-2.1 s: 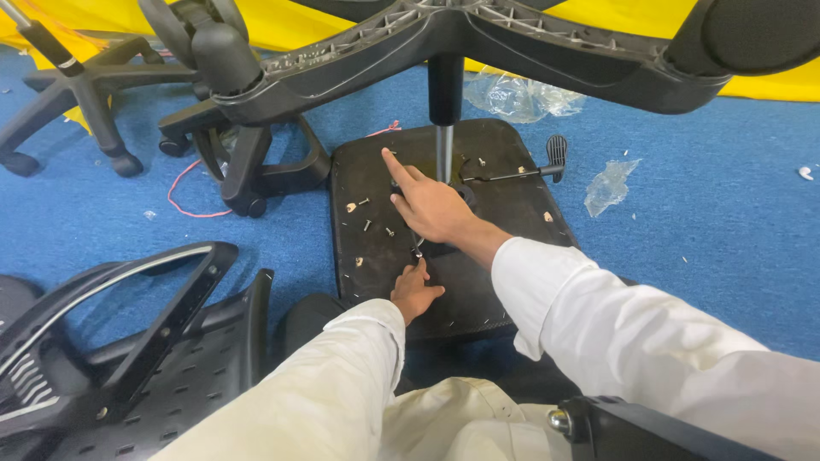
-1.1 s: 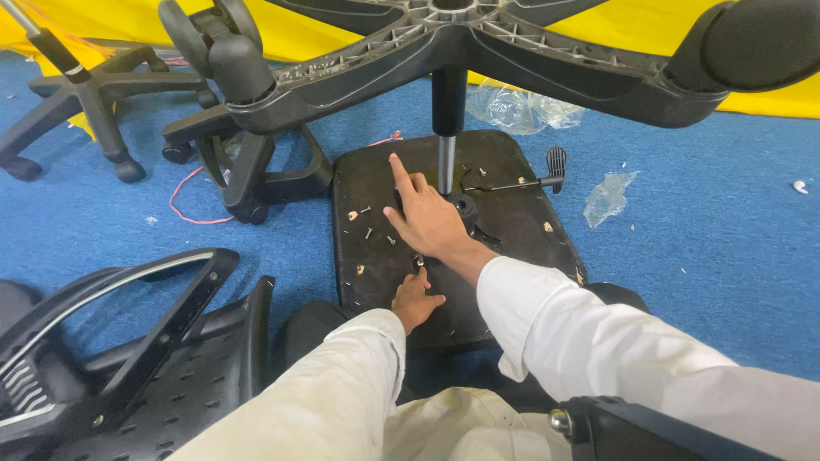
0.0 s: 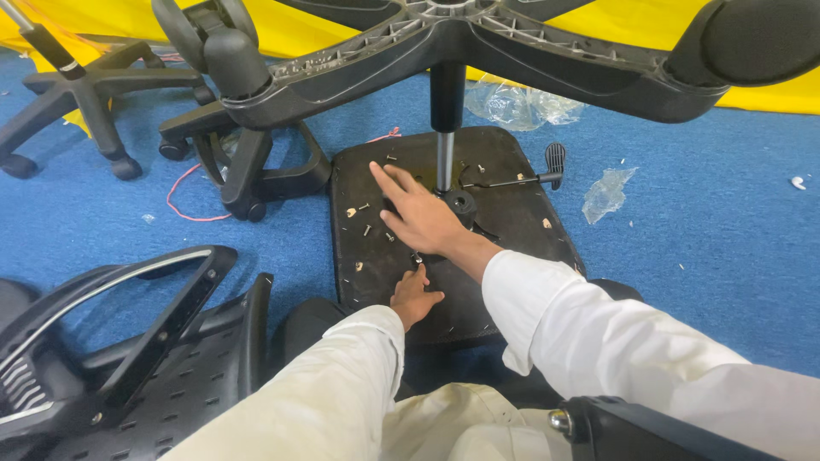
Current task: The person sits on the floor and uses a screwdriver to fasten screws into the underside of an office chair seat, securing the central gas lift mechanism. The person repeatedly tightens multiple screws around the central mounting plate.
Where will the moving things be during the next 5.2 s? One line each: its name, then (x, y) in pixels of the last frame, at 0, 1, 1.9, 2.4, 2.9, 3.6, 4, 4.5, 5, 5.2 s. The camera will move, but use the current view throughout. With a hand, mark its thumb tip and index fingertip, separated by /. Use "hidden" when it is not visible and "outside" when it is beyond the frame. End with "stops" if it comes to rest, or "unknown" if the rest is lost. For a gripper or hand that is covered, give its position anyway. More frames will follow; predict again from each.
black-handled screwdriver: (415, 252) (415, 237) (421, 244) (420, 249) (421, 237) (423, 237) (418, 237) (424, 231) (419, 240) (427, 232)
right hand: (379, 213)/(370, 158) (392, 204)/(384, 162) (400, 205)/(401, 172) (390, 214)/(384, 160) (403, 205)/(405, 170) (403, 205)/(395, 169) (398, 212)/(386, 172) (402, 208)/(399, 169) (399, 223)/(389, 172) (406, 204)/(422, 182)

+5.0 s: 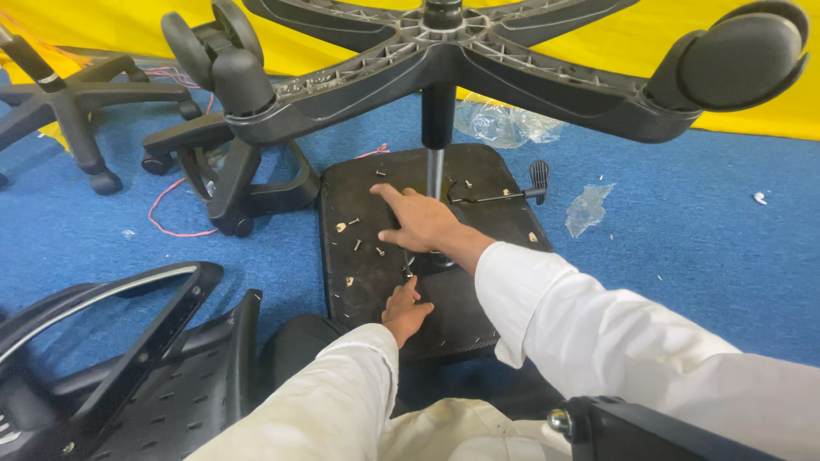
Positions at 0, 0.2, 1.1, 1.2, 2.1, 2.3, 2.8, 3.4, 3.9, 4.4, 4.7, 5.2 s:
black-handled screwdriver: (406, 254) (413, 246) (405, 232) (413, 235) (414, 242) (413, 227) (400, 220) (405, 224) (412, 243) (411, 236) stops
right hand: (387, 237)/(376, 187) (393, 218)/(409, 197) (386, 225)/(377, 195) (397, 213)/(403, 196) (401, 223)/(413, 200) (407, 234)/(391, 199) (382, 229)/(369, 187) (404, 235)/(394, 213) (396, 233)/(409, 201) (390, 224)/(417, 201) stops

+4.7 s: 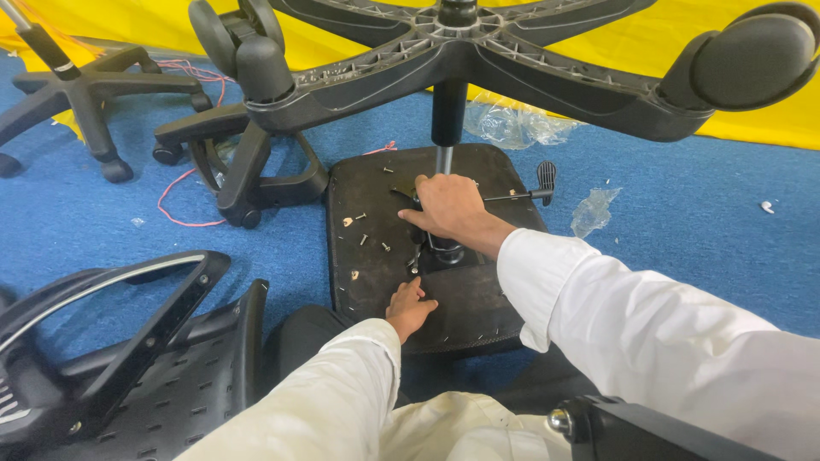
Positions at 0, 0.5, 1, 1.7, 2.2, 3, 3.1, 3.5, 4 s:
black-handled screwdriver: (420, 233) (420, 234) (420, 235) (410, 221) (419, 250) (418, 253) (418, 250) (420, 231) (414, 220)
right hand: (402, 217)/(432, 198) (404, 219)/(433, 201) (403, 220)/(433, 202) (402, 232)/(400, 204) (402, 228)/(423, 200) (390, 215)/(406, 198) (391, 215)/(410, 197) (409, 215)/(419, 190) (406, 225)/(405, 206)

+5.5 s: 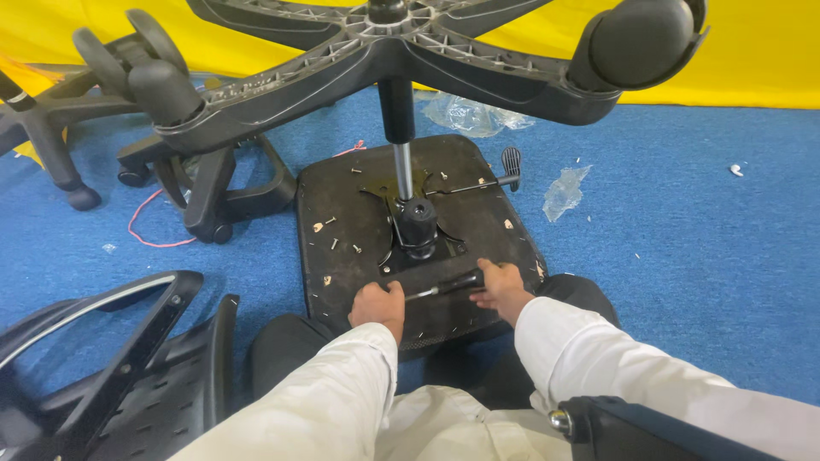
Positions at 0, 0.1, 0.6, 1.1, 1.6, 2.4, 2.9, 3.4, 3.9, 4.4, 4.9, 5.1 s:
black-handled screwdriver: (448, 286) (451, 294) (466, 293) (454, 290) (450, 290) (450, 288) (478, 212) (464, 207) (456, 205) (444, 204) stops
silver screw: hidden hidden (482, 262) (461, 244) (454, 244) (443, 244) stops
left hand: (389, 286)/(382, 296) (399, 273)/(390, 272) (482, 264)/(474, 247) (459, 243)/(454, 240) (442, 239)/(441, 234) (445, 245)/(443, 238) (441, 248)/(438, 243) (442, 251)/(438, 245) (441, 248)/(438, 243) (444, 259)/(438, 244) (453, 267)/(438, 242) (454, 270)/(439, 242)
right hand: (480, 258)/(490, 265) (480, 270)/(486, 279) (471, 272)/(480, 280) (469, 271)/(468, 284) (463, 268)/(462, 280) (461, 267)/(462, 280) (484, 180)/(500, 179) (462, 183)/(477, 177) (450, 183)/(464, 164) (444, 198)/(432, 163) (436, 196)/(428, 154) (428, 194)/(435, 149)

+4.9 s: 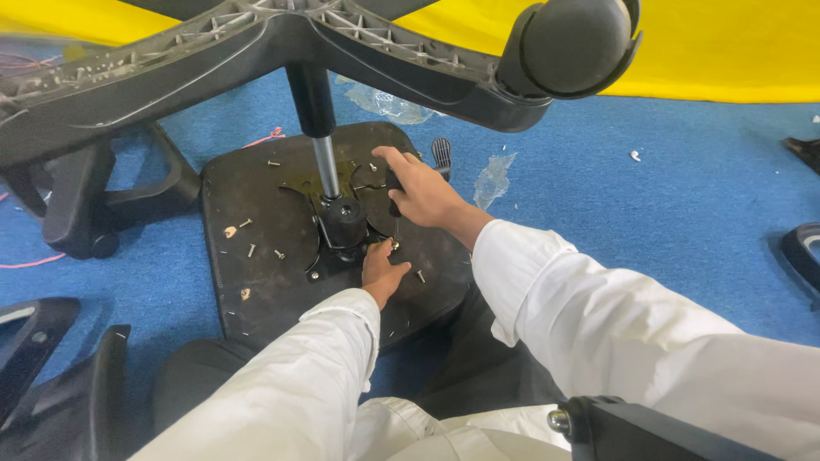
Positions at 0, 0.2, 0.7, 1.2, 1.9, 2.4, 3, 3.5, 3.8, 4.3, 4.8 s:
left hand: (408, 266)/(392, 240) (409, 270)/(393, 241) (411, 276)/(392, 240) (412, 279)/(392, 242) (412, 281)/(394, 243) stops
right hand: (388, 194)/(379, 148) (380, 192)/(386, 143) (365, 173)/(369, 119) (373, 181)/(375, 136) (392, 175)/(403, 136) (376, 191)/(366, 140) (382, 183)/(373, 159) (390, 176)/(409, 151) (397, 184)/(413, 161) (391, 192)/(382, 156) (380, 190)/(374, 160)

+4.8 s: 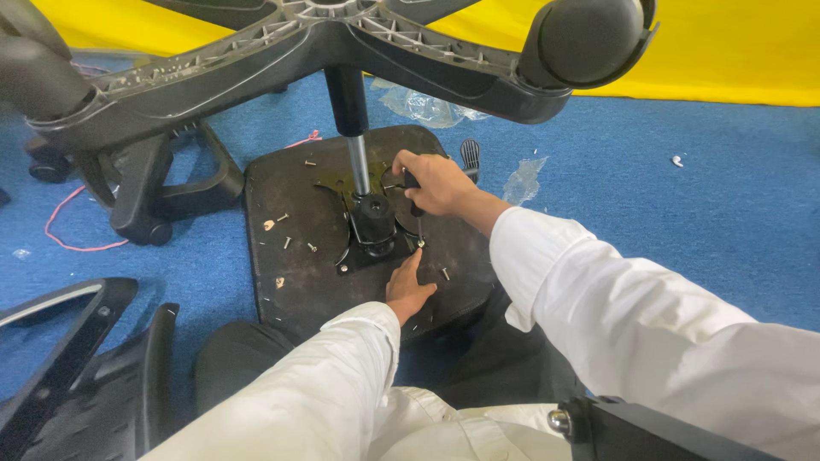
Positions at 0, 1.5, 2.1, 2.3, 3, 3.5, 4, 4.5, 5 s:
black-handled screwdriver: (415, 204) (419, 206) (416, 211) (414, 207) (417, 219) (420, 221) (417, 215) (414, 210) (410, 211)
right hand: (405, 193)/(400, 164) (407, 182)/(403, 135) (400, 180)/(404, 131) (398, 186)/(400, 139) (400, 176)/(394, 142) (399, 181)/(407, 140) (402, 178)/(411, 125) (399, 178)/(411, 130) (388, 183)/(396, 136)

